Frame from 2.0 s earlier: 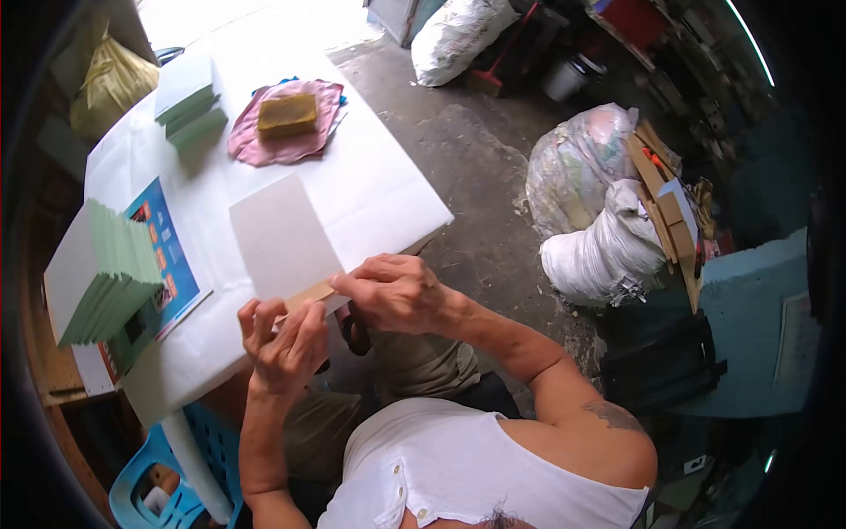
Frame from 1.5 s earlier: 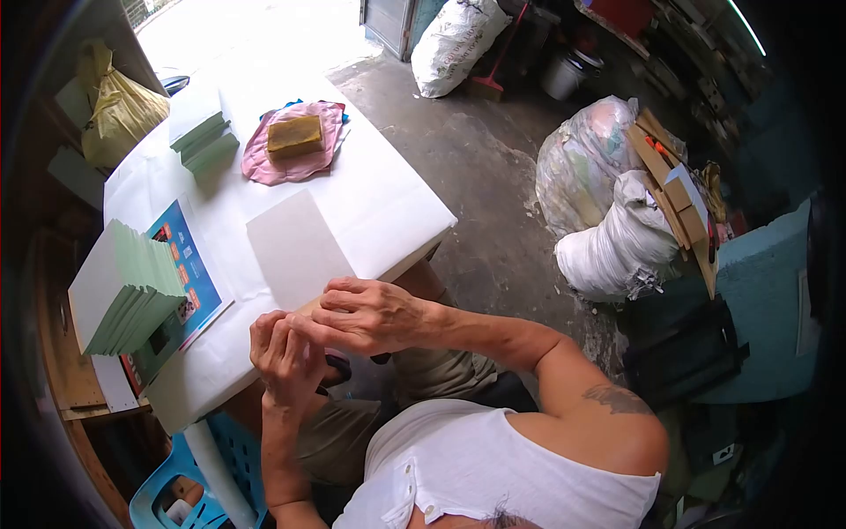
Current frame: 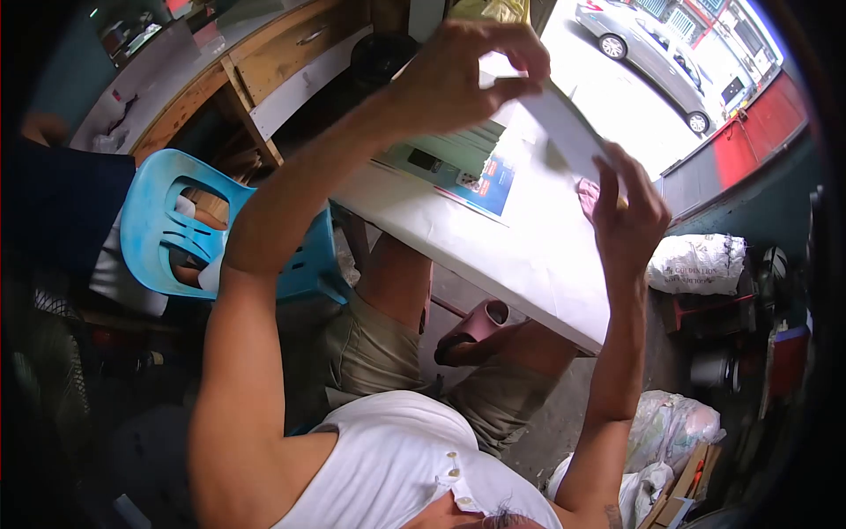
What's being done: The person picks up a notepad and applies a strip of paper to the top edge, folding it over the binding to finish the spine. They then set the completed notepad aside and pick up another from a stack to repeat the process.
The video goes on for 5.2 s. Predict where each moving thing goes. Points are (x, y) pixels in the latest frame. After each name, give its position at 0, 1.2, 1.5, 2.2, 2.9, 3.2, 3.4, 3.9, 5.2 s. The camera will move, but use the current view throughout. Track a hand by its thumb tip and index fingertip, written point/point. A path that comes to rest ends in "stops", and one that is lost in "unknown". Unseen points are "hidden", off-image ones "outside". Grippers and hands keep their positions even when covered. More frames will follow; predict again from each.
notepad with grey backing: (566, 128) (551, 120) (556, 98) stops
white-covered notepad with green pages: (455, 81) (455, 81) (455, 81) (571, 284) (575, 293) (580, 291) (581, 268) (578, 260) (553, 257)
left hand: (538, 90)/(544, 77) (599, 154)/(612, 130) (622, 116)/(615, 110) (533, 302)/(548, 285) (572, 305)/(567, 286) (577, 297)/(570, 285) (574, 262)/(568, 257) (568, 261)/(562, 253) (557, 293)/(559, 286)
right hand: (605, 162)/(605, 143) (563, 209)/(573, 205) (560, 204)/(570, 202) (596, 281)/(611, 266) (622, 310)/(639, 300) (586, 318)/(604, 308) (550, 311)/(567, 294) (559, 296)/(560, 285) (583, 320)/(584, 310)

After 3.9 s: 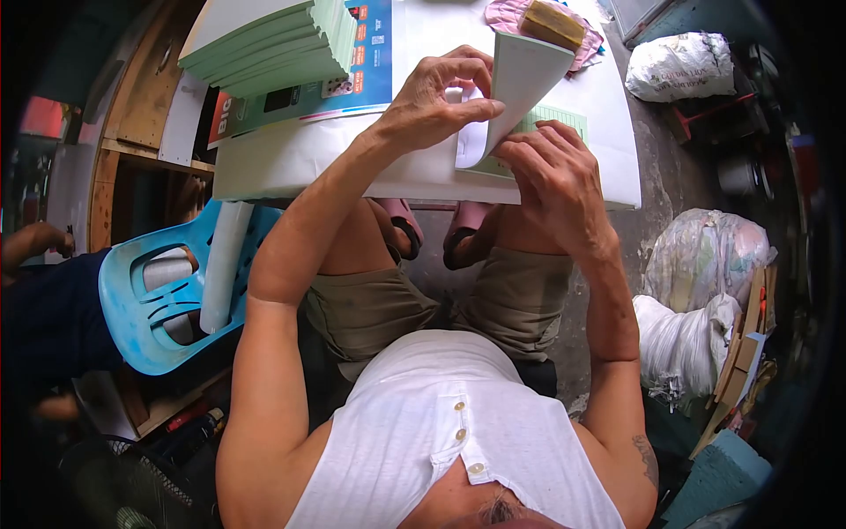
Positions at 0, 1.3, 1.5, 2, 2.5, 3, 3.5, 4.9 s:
white-covered notepad with green pages: (518, 106) (489, 118) stops
brown paper strip: hidden (487, 242) (477, 249) (536, 192) (581, 65) (554, 19) (562, 26) (606, 7)
left hand: (501, 114)/(490, 106) (475, 180)/(490, 159) (500, 202)/(524, 229) (527, 208)/(516, 183) (553, 40)/(545, 36) outside (574, 77)/(567, 22) (615, 0)/outside
right hand: (513, 164)/(503, 150) (543, 201)/(532, 190) (532, 230)/(523, 220) (576, 195)/(578, 174) (615, 89)/(618, 84) (583, 38)/(590, 35) (582, 40)/(589, 37) (614, 50)/(604, 43)

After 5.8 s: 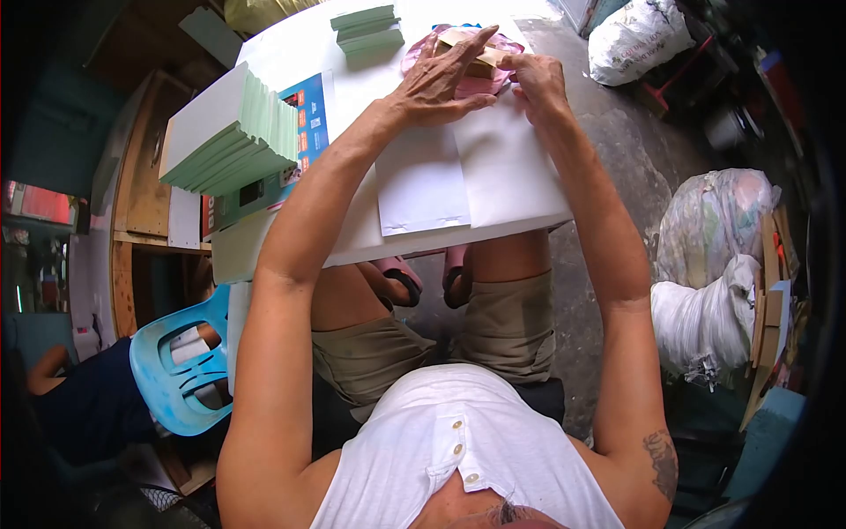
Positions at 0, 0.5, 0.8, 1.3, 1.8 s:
brown paper strip: (476, 50) (484, 54) (487, 57) (536, 78) (473, 246)
left hand: (497, 104)/(497, 31) (500, 102)/(499, 29) (500, 94)/(490, 21) (429, 26)/(419, 13) (395, 198)/(395, 178)
right hand: (501, 59)/(502, 69) (503, 60)/(504, 69) (509, 69)/(511, 75) (566, 110)/(568, 113) (526, 238)/(527, 235)

